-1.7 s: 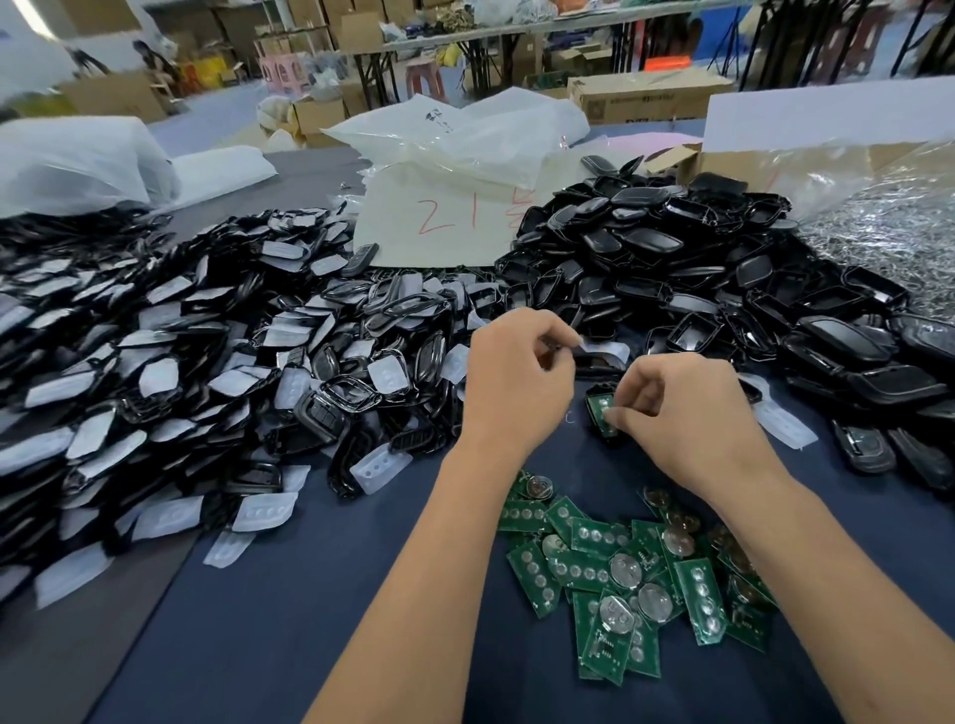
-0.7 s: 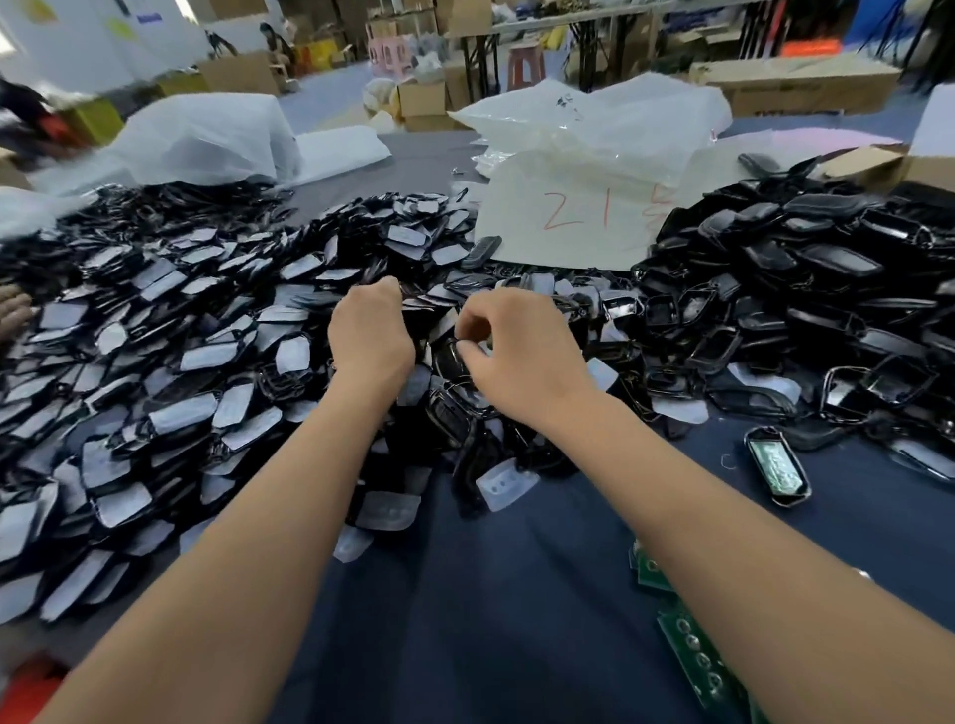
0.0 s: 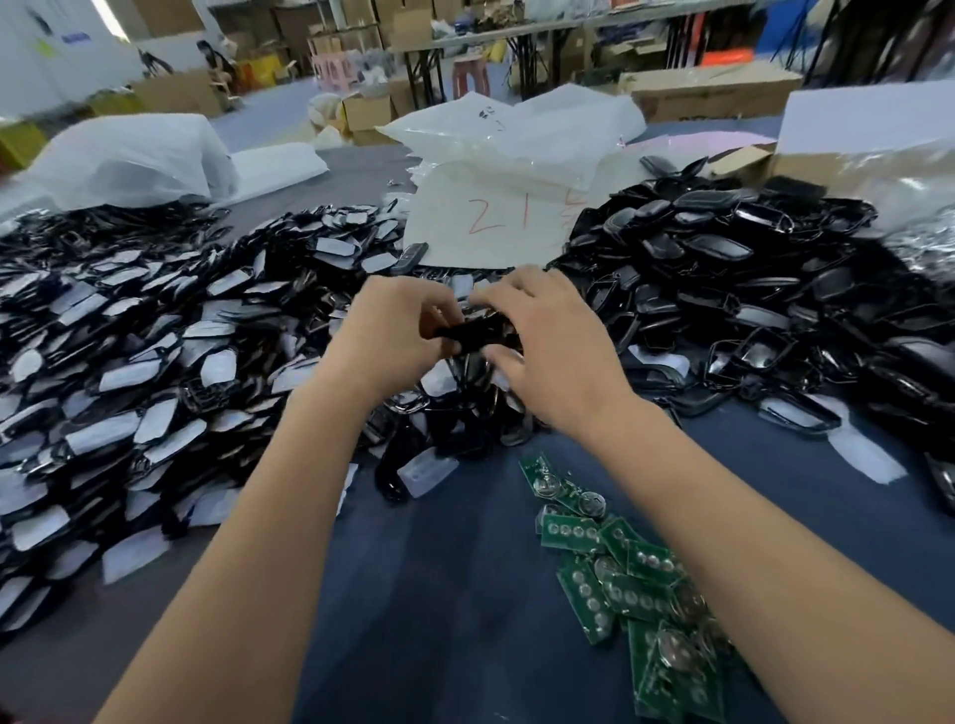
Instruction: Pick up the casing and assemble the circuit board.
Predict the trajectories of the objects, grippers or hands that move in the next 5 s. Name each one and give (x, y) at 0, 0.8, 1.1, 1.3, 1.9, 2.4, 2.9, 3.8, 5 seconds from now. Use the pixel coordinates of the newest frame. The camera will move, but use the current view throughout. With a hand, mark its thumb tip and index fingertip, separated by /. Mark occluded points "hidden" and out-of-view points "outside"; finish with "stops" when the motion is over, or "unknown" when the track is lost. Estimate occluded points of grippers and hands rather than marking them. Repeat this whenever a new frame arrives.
black casing half with green circuit board: (666, 433) (666, 433) (666, 433) (666, 433) (666, 433) (666, 433) (666, 433) (666, 393) (639, 375)
black key fob cover with grey button pad: (475, 331) (491, 325) (606, 307) (693, 343) (704, 367) (688, 354) (706, 347) (725, 363) (691, 381)
left hand: (449, 349)/(453, 334) (437, 343)/(467, 312) (566, 328)/(589, 305) (662, 344)/(678, 342) (684, 368)/(692, 378) (666, 351)/(663, 368) (689, 366)/(670, 368) (688, 403)/(658, 380) (641, 383)/(631, 348)
right hand: (488, 348)/(478, 302) (538, 336)/(533, 341) (609, 322)/(625, 319) (691, 359)/(704, 357) (724, 366)/(725, 347) (705, 366)/(709, 351) (714, 355)/(709, 352) (748, 354)/(723, 345) (708, 373)/(684, 366)

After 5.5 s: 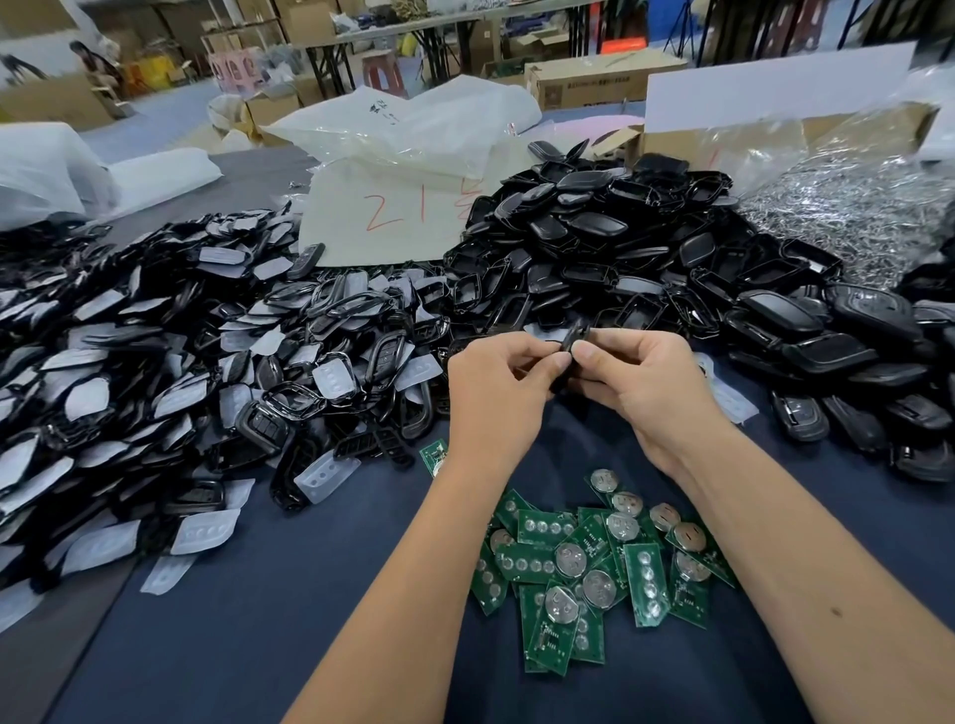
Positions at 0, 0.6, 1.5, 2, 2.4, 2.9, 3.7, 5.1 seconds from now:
black casing half with green circuit board: (558, 363) (556, 365) (574, 362) (579, 356) (576, 358) (580, 363) (550, 348) (614, 337)
black key fob cover with grey button pad: (571, 349) (565, 354) (576, 353) (580, 349) (576, 350) (581, 357) (550, 342) (610, 334)
left hand: (561, 357)/(561, 355) (570, 381)/(561, 363) (564, 366)/(562, 350) (572, 369)/(563, 350) (567, 364)/(558, 355) (556, 380)/(552, 361) (568, 372)/(550, 352) (609, 352)/(598, 325)
right hand: (576, 348)/(567, 343) (572, 343)/(574, 341) (593, 348)/(585, 338) (598, 353)/(587, 335) (595, 350)/(581, 335) (576, 370)/(575, 351) (576, 335)/(578, 372) (641, 299)/(642, 360)

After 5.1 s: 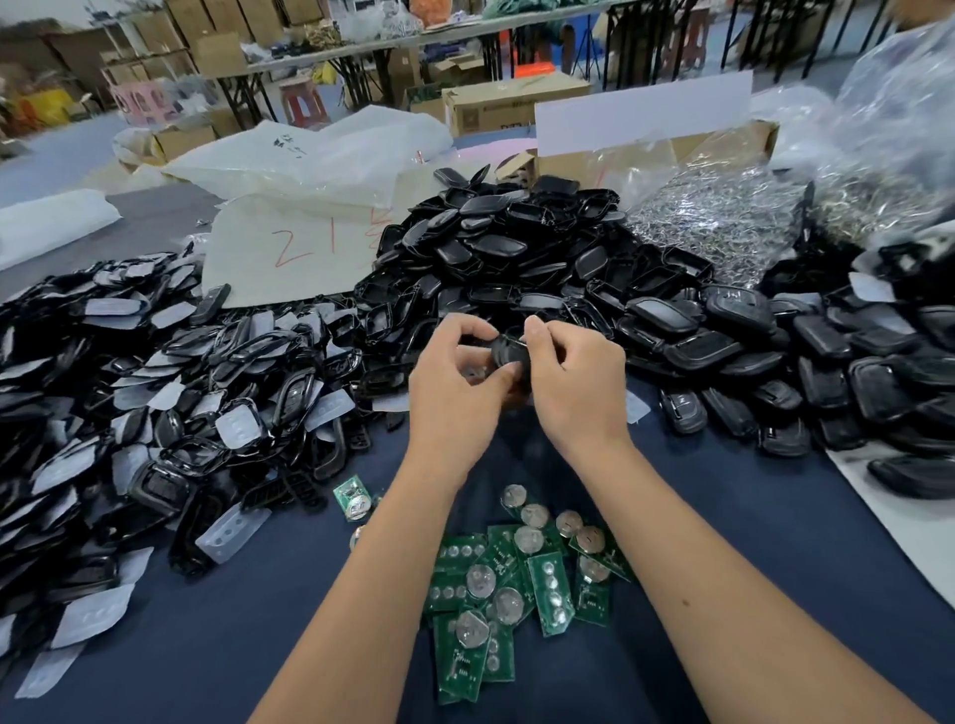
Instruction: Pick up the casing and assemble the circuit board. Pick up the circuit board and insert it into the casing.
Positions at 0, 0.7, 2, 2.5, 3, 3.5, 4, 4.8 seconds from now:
black casing half with green circuit board: (510, 357) (693, 310) hidden hidden hidden hidden hidden hidden
black key fob cover with grey button pad: (510, 352) (694, 305) hidden hidden hidden hidden hidden hidden
black key fob casing half: hidden hidden (415, 365) (430, 377) (427, 373) (428, 372) (451, 380) (457, 388)
green circuit board: hidden hidden hidden hidden hidden (422, 456) (487, 350) (463, 385)
left hand: (513, 370)/(498, 346) (593, 311)/(609, 305) (394, 382)/(394, 366) (412, 387)/(413, 371) (407, 385)/(409, 367) (408, 381)/(411, 363) (415, 390)/(438, 365) (433, 404)/(453, 376)
right hand: (535, 317)/(543, 374) (675, 306)/(721, 269) (375, 517)/(389, 487) (395, 548)/(384, 501) (420, 444)/(407, 447) (422, 475)/(400, 433) (500, 348)/(473, 339) (469, 379)/(470, 372)

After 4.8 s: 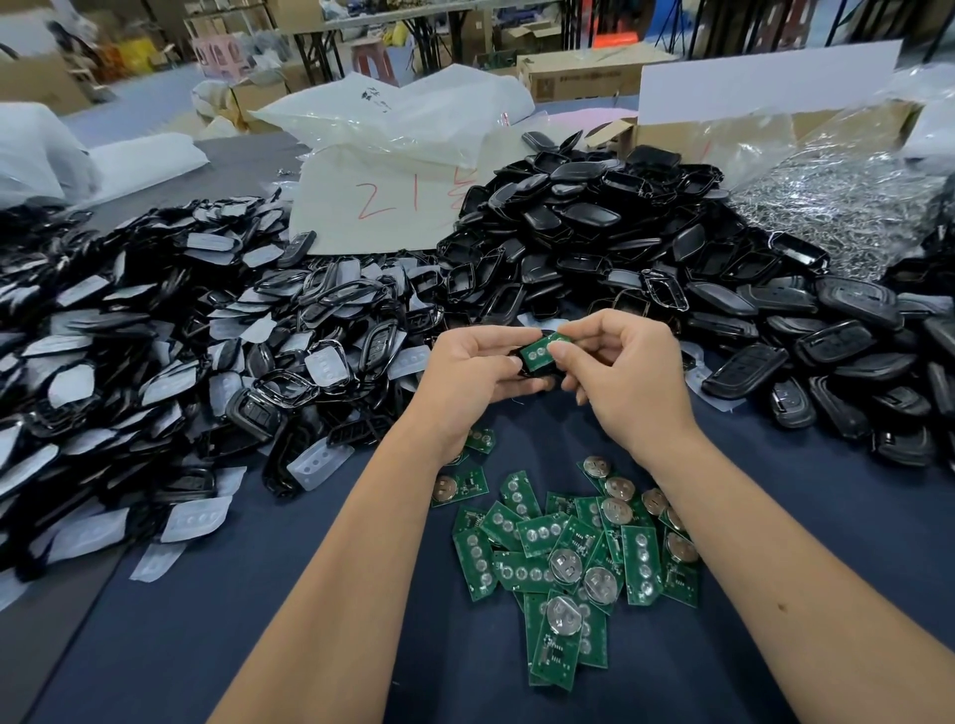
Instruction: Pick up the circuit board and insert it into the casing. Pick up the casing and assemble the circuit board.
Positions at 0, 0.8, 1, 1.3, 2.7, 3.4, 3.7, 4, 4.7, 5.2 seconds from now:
black key fob casing half: (534, 355) (538, 355) (535, 355) (536, 364) (545, 390) stops
green circuit board: (542, 352) (543, 357) (541, 358) (540, 366) (545, 390) stops
black key fob cover with grey button pad: hidden hidden hidden hidden hidden (347, 274) (350, 278) (406, 227) (574, 349) (563, 325)
left hand: (514, 367)/(537, 341) (529, 359)/(538, 341) (528, 360)/(531, 344) (523, 367)/(528, 353) (496, 335)/(511, 325) (344, 304)/(332, 286) (341, 309)/(331, 289) (331, 292)/(320, 287) (540, 351)/(565, 336) (561, 343)/(558, 341)
right hand: (555, 346)/(557, 338) (553, 347)/(560, 345) (550, 350)/(563, 350) (544, 358)/(559, 361) (528, 365)/(549, 369) (363, 256)/(340, 259) (360, 261)/(335, 271) (412, 224)/(404, 208) (577, 350)/(583, 312) (575, 330)/(563, 321)

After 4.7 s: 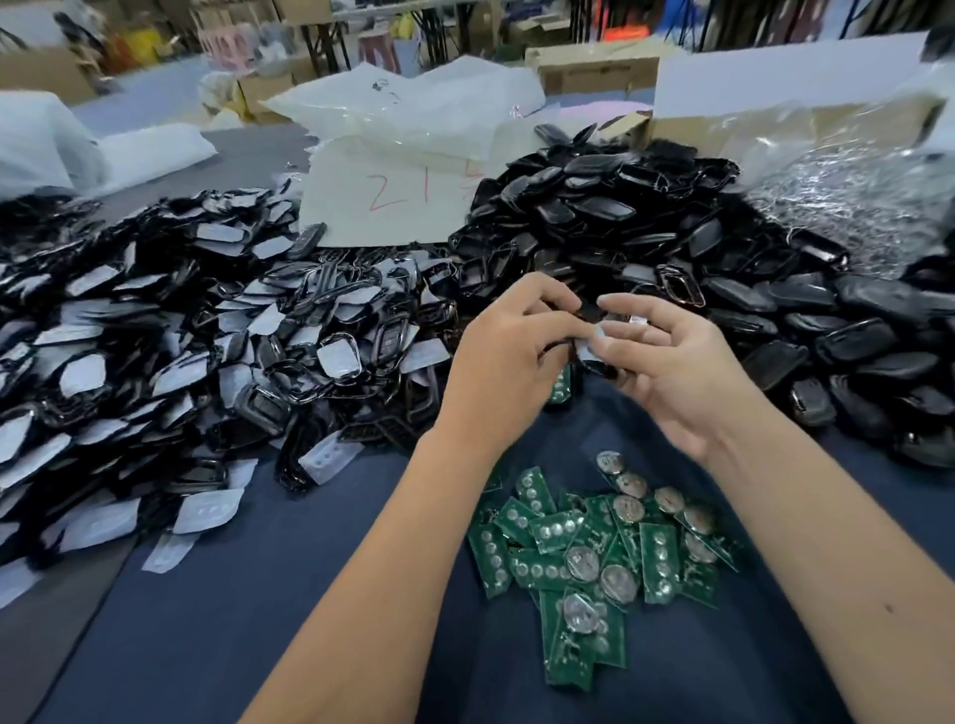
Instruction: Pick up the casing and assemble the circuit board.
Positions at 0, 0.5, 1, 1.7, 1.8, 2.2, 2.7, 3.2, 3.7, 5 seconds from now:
black key fob cover with grey button pad: (591, 343) (581, 319) (589, 320) (589, 315) (590, 311) (593, 321) (592, 317) (572, 312) (566, 323) (605, 310)
left hand: (556, 344)/(581, 329) (578, 336)/(576, 334) (578, 332)/(580, 343) (573, 330)/(576, 339) (575, 326)/(577, 334) (578, 332)/(578, 339) (578, 330)/(584, 331) (559, 326)/(563, 329) (557, 329)/(561, 315) (548, 310)/(549, 327)
right hand: (594, 344)/(600, 305) (593, 324)/(581, 314) (611, 328)/(605, 299) (602, 338)/(590, 299) (608, 334)/(595, 299) (606, 319)/(602, 290) (617, 313)/(616, 290) (591, 337)/(588, 302) (589, 342)/(586, 312) (595, 324)/(620, 268)

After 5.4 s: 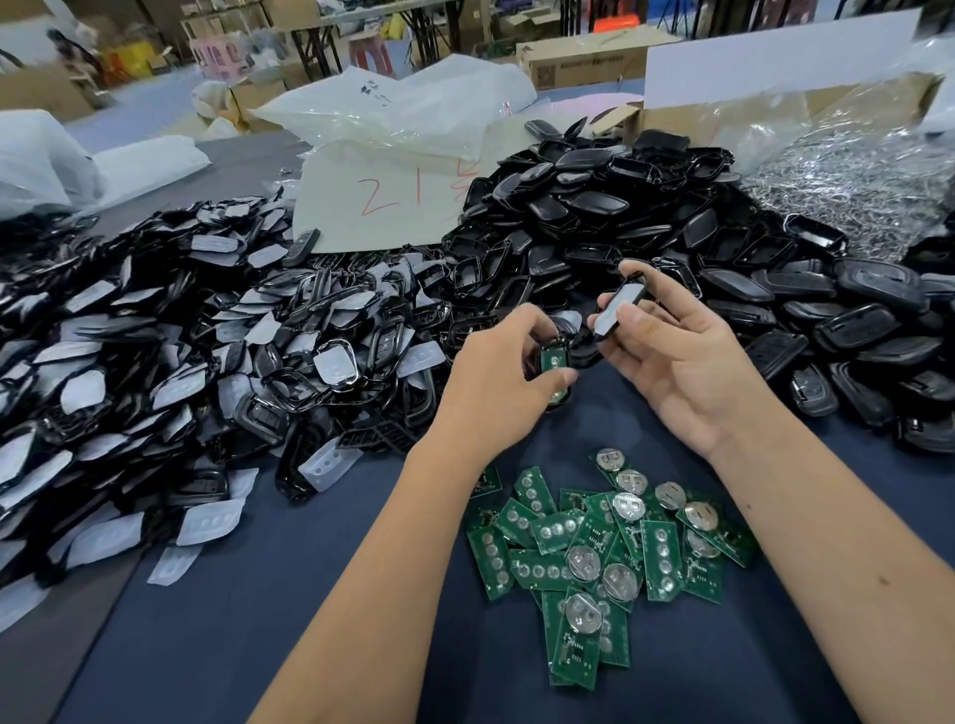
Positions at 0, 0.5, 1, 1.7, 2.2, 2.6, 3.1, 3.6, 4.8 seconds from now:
black key fob casing half: (554, 372) (534, 339) (536, 342) (535, 347) (548, 362) (548, 363) (547, 358) (543, 343) (528, 326)
green circuit board: (554, 369) (534, 339) (536, 342) (536, 347) (551, 363) (548, 365) hidden hidden (528, 326)
black key fob cover with grey button pad: (618, 309) (589, 330) (581, 341) (589, 326) (584, 325) (579, 327) (583, 323) (581, 319) (584, 328)
left hand: (569, 370)/(553, 343) (530, 334)/(522, 315) (535, 335)/(527, 312) (526, 335)/(543, 321) (564, 336)/(569, 340) (562, 336)/(561, 343) (563, 333)/(563, 338) (556, 322)/(558, 327) (526, 333)/(508, 302)
right hand: (622, 313)/(617, 271) (599, 331)/(588, 288) (583, 342)/(575, 307) (601, 334)/(593, 286) (596, 340)/(592, 282) (591, 345)/(583, 286) (602, 338)/(589, 284) (600, 336)/(590, 284) (599, 331)/(582, 303)

